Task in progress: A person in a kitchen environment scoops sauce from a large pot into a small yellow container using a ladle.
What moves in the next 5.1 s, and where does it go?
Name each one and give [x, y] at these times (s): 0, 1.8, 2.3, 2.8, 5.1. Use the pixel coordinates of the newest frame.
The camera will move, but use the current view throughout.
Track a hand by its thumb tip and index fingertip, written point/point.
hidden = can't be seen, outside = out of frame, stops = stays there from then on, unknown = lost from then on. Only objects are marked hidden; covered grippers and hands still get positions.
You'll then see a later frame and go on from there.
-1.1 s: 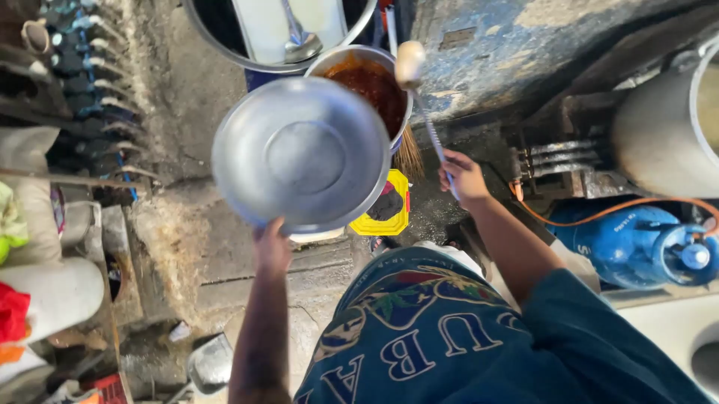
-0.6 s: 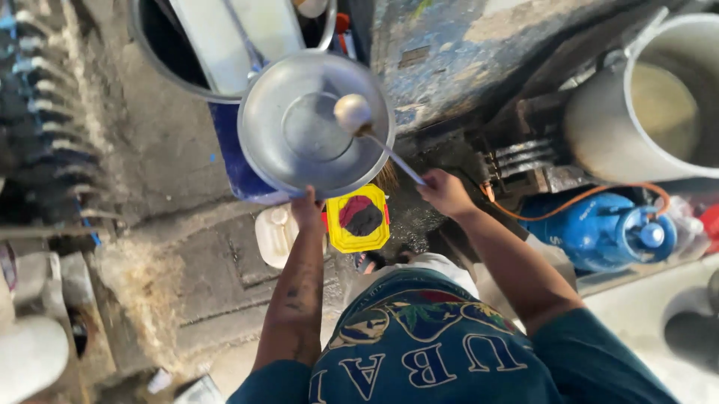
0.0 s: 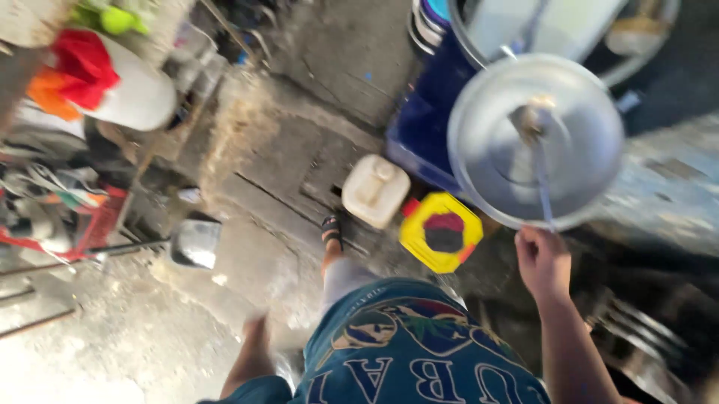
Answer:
metal serving ladle with patterned handle: [540, 168] hidden hidden outside hidden
left hand: [272, 325]/[270, 307] outside unknown
right hand: [521, 237]/[522, 233] outside outside outside outside

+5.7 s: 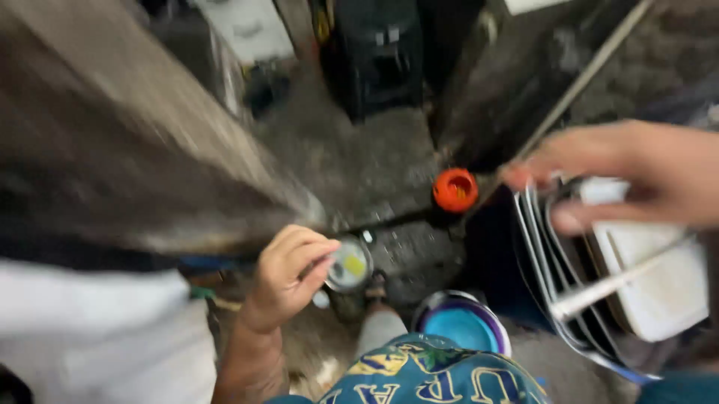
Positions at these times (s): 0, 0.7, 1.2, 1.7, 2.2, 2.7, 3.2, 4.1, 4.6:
yellow rectangular plastic container: hidden hidden outside outside outside [415, 6] [455, 190] outside outside
left hand: [333, 258]/[340, 248] [315, 147]/[321, 149] [407, 7]/[405, 2] outside outside [349, 121]/[341, 121] [308, 116]/[301, 122] outside [638, 363]/[616, 357]
right hand: [573, 222]/[518, 177] outside outside outside outside [430, 35]/[425, 32] [446, 210]/[454, 220] outside outside

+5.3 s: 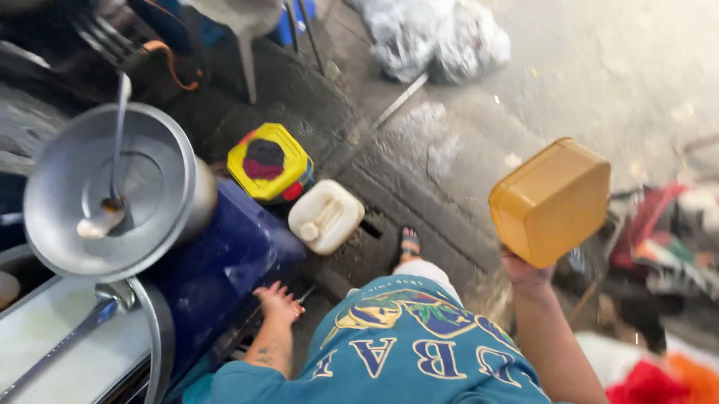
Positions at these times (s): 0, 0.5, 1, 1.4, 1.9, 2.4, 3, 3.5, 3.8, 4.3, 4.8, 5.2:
metal serving ladle with patterned handle: [116, 168] [116, 168] [116, 168] [116, 168] [116, 168] [85, 133] outside outside outside outside outside outside
yellow rectangular plastic container: [550, 202] outside outside outside [177, 80] [134, 79] outside outside outside outside outside outside
left hand: [255, 283]/[276, 274] [226, 104]/[247, 80] outside outside [213, 25]/[215, 74] [172, 48]/[159, 83] outside outside outside outside outside outside
right hand: [551, 213]/[540, 199] outside outside outside [91, 92]/[79, 106] [74, 48]/[74, 56] outside outside outside outside outside outside

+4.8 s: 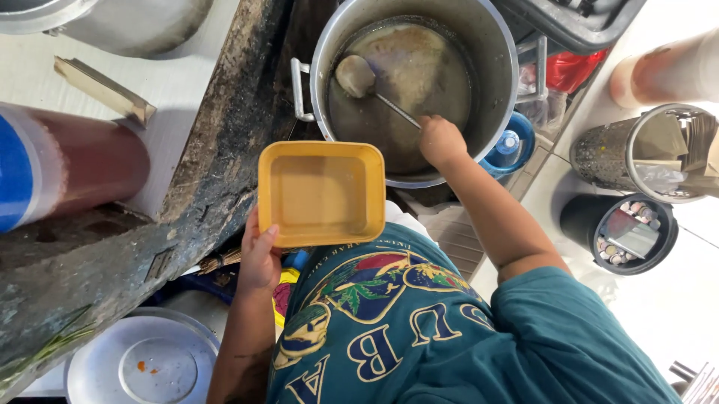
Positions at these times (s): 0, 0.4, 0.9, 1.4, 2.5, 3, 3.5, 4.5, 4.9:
metal serving ladle with patterned handle: [392, 104] [426, 95] [435, 121] [443, 95] [399, 88] [394, 104] [429, 102] [449, 85] [421, 80]
yellow rectangular plastic container: [321, 194] [348, 174] [368, 130] [354, 143] [326, 170] [332, 167] [350, 152] [332, 165] [313, 179]
left hand: [274, 225]/[262, 200] [301, 199]/[289, 179] [335, 169]/[313, 147] [324, 182]/[300, 160] [295, 207]/[278, 189] [300, 206]/[282, 186] [317, 188]/[299, 170] [303, 207]/[281, 186] [289, 224]/[266, 204]
right hand: [428, 131]/[425, 126] [486, 134]/[478, 132] [503, 186]/[495, 169] [484, 150]/[482, 141] [428, 124]/[428, 117] [434, 134]/[429, 127] [499, 158]/[487, 141] [471, 119]/[468, 124] [446, 118]/[447, 111]

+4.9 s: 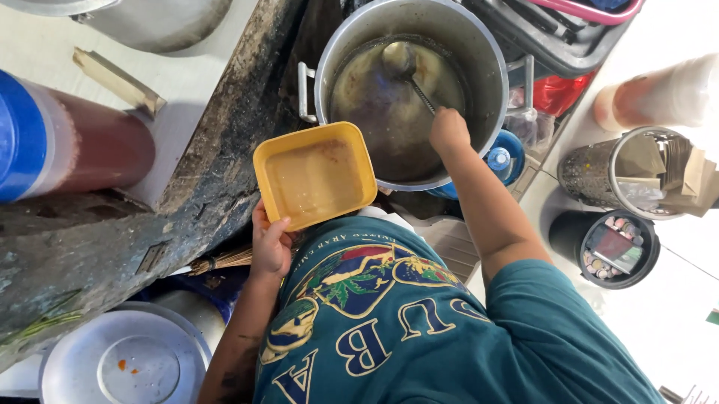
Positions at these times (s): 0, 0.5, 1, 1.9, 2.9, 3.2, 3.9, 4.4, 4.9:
metal serving ladle with patterned handle: [420, 92] [387, 112] [398, 124] [396, 120] [423, 95] [403, 97] [390, 126] [421, 121] [396, 134]
yellow rectangular plastic container: [315, 176] [315, 177] [327, 177] [358, 131] [289, 175] [291, 175] [318, 176] [355, 142] [353, 131]
left hand: [289, 218]/[267, 199] [287, 218]/[265, 198] [294, 213]/[274, 192] [329, 171]/[310, 151] [266, 219]/[249, 202] [266, 223]/[248, 206] [284, 214]/[267, 194] [322, 175]/[306, 157] [323, 174]/[306, 149]
right hand: [443, 128]/[443, 121] [416, 142]/[413, 138] [434, 152]/[428, 146] [456, 194]/[447, 176] [448, 127]/[446, 127] [428, 129]/[427, 124] [431, 151]/[423, 146] [490, 183]/[474, 162] [454, 204]/[446, 188]

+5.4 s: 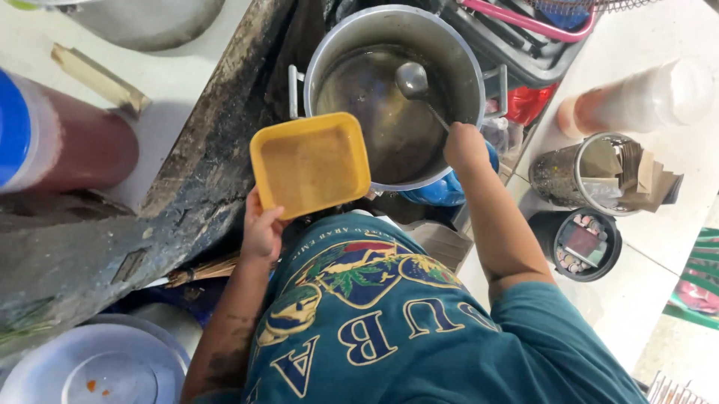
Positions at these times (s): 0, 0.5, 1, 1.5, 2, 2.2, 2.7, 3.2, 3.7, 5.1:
metal serving ladle with patterned handle: [434, 111] [425, 101] [388, 98] [368, 130] [421, 101] [428, 109] [414, 114] [425, 113] [428, 105] [376, 131]
yellow rectangular plastic container: [310, 165] [289, 180] [285, 183] [287, 184] [327, 150] [356, 132] [360, 121] [325, 163] [275, 176] [298, 178]
left hand: [283, 208]/[264, 184] [268, 226]/[245, 204] [267, 232]/[244, 208] [264, 228]/[242, 206] [291, 186]/[276, 169] [323, 165]/[306, 149] [327, 158]/[309, 136] [287, 197]/[274, 177] [250, 220]/[232, 199] [268, 220]/[252, 201]
right hand: [459, 145]/[453, 140] [442, 134]/[441, 134] [412, 132]/[412, 125] [402, 157]/[398, 150] [477, 149]/[463, 134] [494, 169]/[483, 152] [472, 198]/[465, 179] [455, 148]/[451, 143] [445, 138]/[443, 141] [417, 157]/[412, 156]

